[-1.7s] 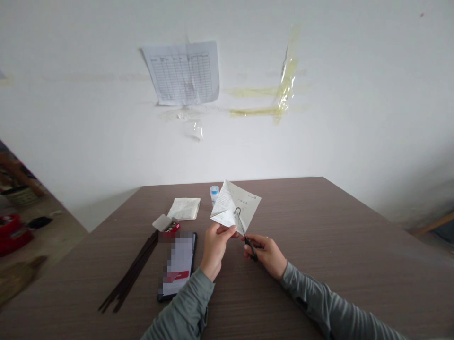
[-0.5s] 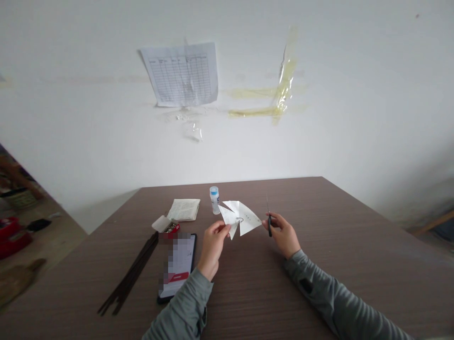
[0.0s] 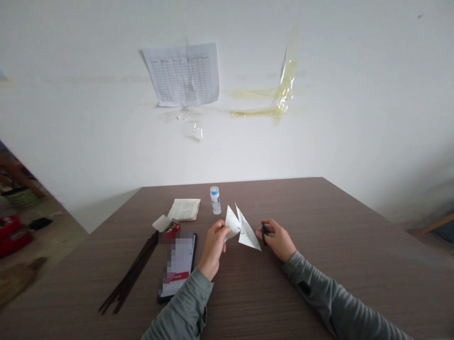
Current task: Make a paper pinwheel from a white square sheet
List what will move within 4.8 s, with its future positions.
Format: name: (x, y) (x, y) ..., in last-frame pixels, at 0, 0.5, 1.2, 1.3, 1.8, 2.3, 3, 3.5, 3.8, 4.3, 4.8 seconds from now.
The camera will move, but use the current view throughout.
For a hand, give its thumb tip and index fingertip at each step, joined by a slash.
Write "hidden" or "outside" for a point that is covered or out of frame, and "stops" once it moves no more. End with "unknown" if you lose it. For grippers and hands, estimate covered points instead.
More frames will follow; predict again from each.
white square paper sheet: (240, 228) (241, 229) (248, 215) (247, 215) (242, 214) (224, 202) stops
black-handled scissors: (262, 228) (265, 225) (272, 220) (272, 220) (267, 224) (255, 233) (246, 243) stops
left hand: (233, 227)/(227, 234) (230, 224)/(227, 228) (249, 237)/(244, 233) (251, 241)/(247, 238) (247, 235)/(241, 238) (233, 224)/(228, 227) stops
right hand: (254, 234)/(259, 226) (254, 232)/(259, 223) (259, 223)/(266, 217) (259, 223)/(266, 217) (256, 224)/(260, 218) (246, 235)/(245, 236) (238, 252)/(239, 251) (236, 255)/(240, 255) stops

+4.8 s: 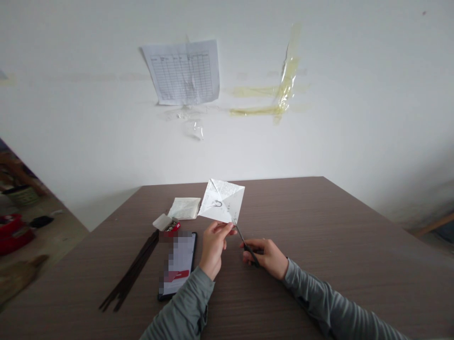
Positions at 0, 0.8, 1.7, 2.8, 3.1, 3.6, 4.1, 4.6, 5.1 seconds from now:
white square paper sheet: (222, 201) (223, 201) (224, 201) (224, 207) (222, 207) (222, 213) (223, 207) (218, 207) (220, 206)

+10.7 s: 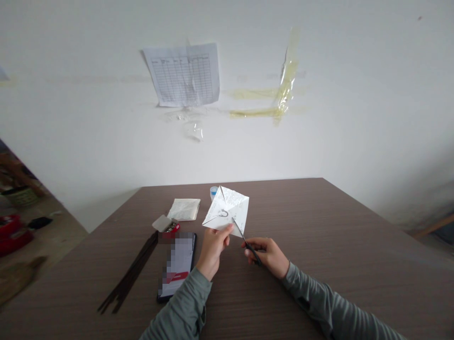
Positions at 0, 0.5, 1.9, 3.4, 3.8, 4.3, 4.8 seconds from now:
white square paper sheet: (227, 211) (228, 211) (229, 211) (239, 226) (245, 231) (248, 220) (247, 217)
black-handled scissors: (245, 243) (246, 242) (246, 242) (268, 222) (265, 227) (271, 224) (266, 225)
left hand: (238, 222)/(224, 241) (238, 222)/(225, 240) (240, 223)/(226, 240) (245, 234)/(235, 238) (248, 237)/(236, 241) (254, 241)/(244, 238) (248, 233)/(240, 235)
right hand: (237, 254)/(241, 254) (237, 253)/(240, 253) (236, 253)/(240, 254) (259, 223)/(263, 218) (256, 234)/(260, 226) (257, 225)/(265, 222) (252, 228)/(260, 224)

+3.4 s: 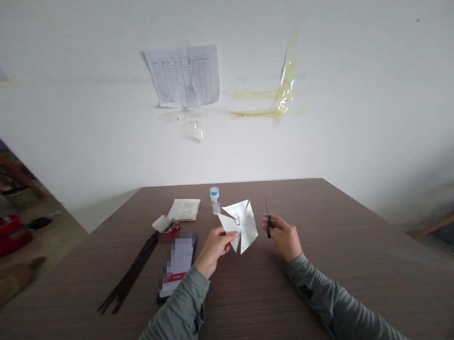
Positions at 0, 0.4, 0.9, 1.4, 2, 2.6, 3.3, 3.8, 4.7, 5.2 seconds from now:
white square paper sheet: (239, 225) (245, 230) (248, 219) (247, 216) (245, 216) (223, 204) stops
black-handled scissors: (268, 221) (265, 226) (271, 222) (266, 224) (265, 223) (255, 238) (247, 246) stops
left hand: (245, 233)/(236, 237) (248, 235)/(236, 240) (254, 240)/(244, 237) (248, 232)/(240, 234) (247, 232)/(239, 231) (230, 220)/(221, 222) stops
right hand: (259, 222)/(263, 218) (256, 233)/(260, 226) (257, 224)/(265, 221) (252, 227)/(260, 223) (251, 227)/(258, 223) (246, 240)/(245, 240) (239, 255)/(242, 255) stops

